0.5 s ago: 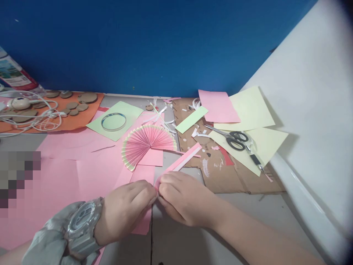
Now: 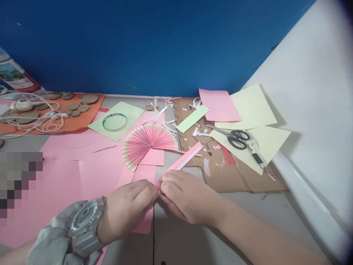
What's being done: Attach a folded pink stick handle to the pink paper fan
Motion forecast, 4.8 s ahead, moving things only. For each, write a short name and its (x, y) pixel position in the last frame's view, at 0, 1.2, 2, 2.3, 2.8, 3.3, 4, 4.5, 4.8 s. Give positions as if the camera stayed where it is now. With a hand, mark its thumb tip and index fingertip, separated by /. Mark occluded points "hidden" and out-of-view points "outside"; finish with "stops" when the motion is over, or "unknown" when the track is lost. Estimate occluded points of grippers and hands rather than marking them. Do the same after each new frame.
long folded pink paper strip: (169, 171) (169, 171) (172, 162) (173, 160) (162, 143) (174, 157) (166, 169) (168, 178) (170, 172)
white tape backing strip: (185, 160) (185, 161) (179, 158) (195, 143) (252, 125) (203, 126) stops
left hand: (146, 194)/(151, 206) (151, 194)/(151, 206) (154, 182)/(144, 203) (147, 181)/(133, 201) (130, 170)/(148, 187) (144, 175)/(154, 199) (157, 177)/(162, 184) (165, 170)/(160, 183) (170, 167)/(161, 180)
right hand: (164, 195)/(163, 197) (166, 194)/(164, 200) (165, 192)/(163, 194) (213, 138)/(215, 147) (256, 123)/(257, 122) (200, 139)/(192, 153) (171, 169)/(172, 182) (171, 173)/(175, 180) (174, 168)/(180, 175)

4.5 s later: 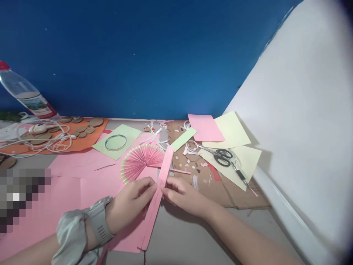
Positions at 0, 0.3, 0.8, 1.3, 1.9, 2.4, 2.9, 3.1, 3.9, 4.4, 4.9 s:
long folded pink paper strip: (159, 193) (161, 188) (162, 192) (163, 190) (163, 191) (162, 199) (162, 197) (161, 199) (162, 198) (161, 201) (164, 196)
left hand: (156, 186)/(152, 198) (161, 183)/(154, 196) (160, 186)/(152, 197) (161, 187)/(154, 197) (161, 190)/(155, 198) (161, 185)/(155, 195) (160, 186)/(155, 198) (159, 185)/(154, 197) (160, 184)/(153, 199) (160, 181)/(157, 196) (161, 182)/(160, 193)
right hand: (162, 189)/(165, 195) (165, 184)/(170, 190) (164, 185)/(168, 190) (163, 184)/(167, 191) (164, 183)/(171, 192) (162, 186)/(172, 194) (163, 187)/(173, 193) (162, 186)/(172, 195) (162, 186)/(172, 195) (160, 184)/(169, 197) (163, 180)/(170, 193)

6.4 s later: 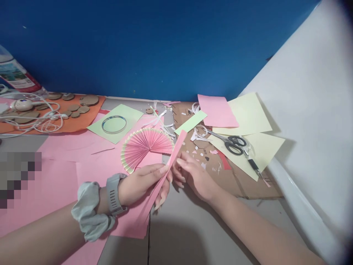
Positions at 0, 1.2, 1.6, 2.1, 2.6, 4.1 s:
long folded pink paper strip: (163, 177) (149, 145) (144, 142) (144, 139) (144, 140) (144, 137)
left hand: (167, 166)/(170, 181) (150, 141)/(159, 149) (145, 134)/(154, 141) (143, 135)/(154, 141) (155, 137)/(156, 146) (164, 148)/(164, 149)
right hand: (177, 159)/(176, 166) (164, 184)/(161, 185) (165, 184)/(162, 188) (163, 174)/(166, 188) (166, 170)/(166, 187) (170, 168)/(167, 183)

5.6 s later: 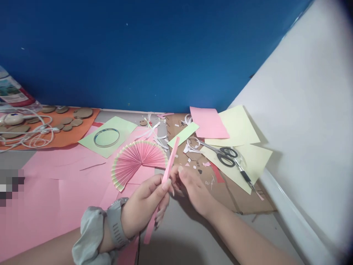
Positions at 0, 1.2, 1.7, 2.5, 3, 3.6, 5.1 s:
long folded pink paper strip: (164, 185) (168, 190) (168, 189) (168, 196) (163, 214) (164, 219) (171, 185)
left hand: (168, 179)/(169, 191) (176, 186)/(175, 201) (171, 181)/(174, 196) (175, 187)/(177, 201) (181, 188)/(176, 201) (179, 189)/(177, 202) (177, 185)/(178, 199)
right hand: (178, 169)/(175, 188) (172, 178)/(174, 191) (173, 171)/(179, 192) (186, 157)/(185, 178) (173, 170)/(178, 189) (184, 162)/(183, 183) (174, 171)/(181, 188)

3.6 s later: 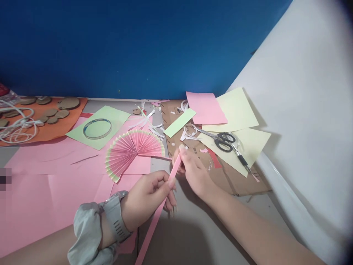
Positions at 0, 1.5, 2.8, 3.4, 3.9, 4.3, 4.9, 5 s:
long folded pink paper strip: (161, 206) (168, 172) (177, 179) (158, 174) (157, 175) (155, 179) (175, 205) (168, 216)
pleated pink paper fan: (132, 149) (132, 149) (132, 149) (137, 153) (139, 154) (136, 156) stops
left hand: (176, 176)/(174, 189) (174, 172)/(175, 186) (113, 218)/(127, 194) (145, 229)/(145, 185) (142, 194)/(142, 158) (143, 193)/(142, 163) (144, 193)/(149, 164) (145, 193)/(149, 165)
right hand: (180, 148)/(180, 169) (170, 159)/(178, 175) (164, 169)/(154, 169) (162, 174)/(170, 187) (164, 178)/(170, 190) (162, 183)/(166, 191) (168, 184)/(182, 197) (163, 191)/(176, 203)

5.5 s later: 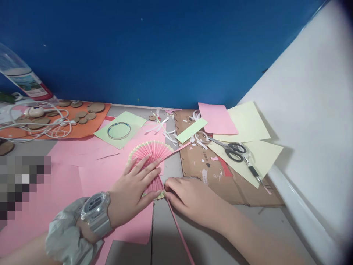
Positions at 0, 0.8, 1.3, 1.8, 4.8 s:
long folded pink paper strip: (175, 219) (174, 220) (172, 222) (171, 183) (171, 191)
pleated pink paper fan: (151, 158) (150, 159) (147, 155) (142, 149) (131, 148)
thin tape roll: (119, 130) (119, 130) (119, 130) (119, 130) (145, 164)
left hand: (159, 192)/(162, 170) (159, 192)/(162, 170) (152, 189)/(155, 165) (137, 168)/(143, 152) (135, 180)/(143, 176)
right hand: (169, 192)/(175, 197) (165, 193)/(172, 196) (167, 189)/(173, 193) (181, 188)/(180, 194) (184, 185)/(177, 178)

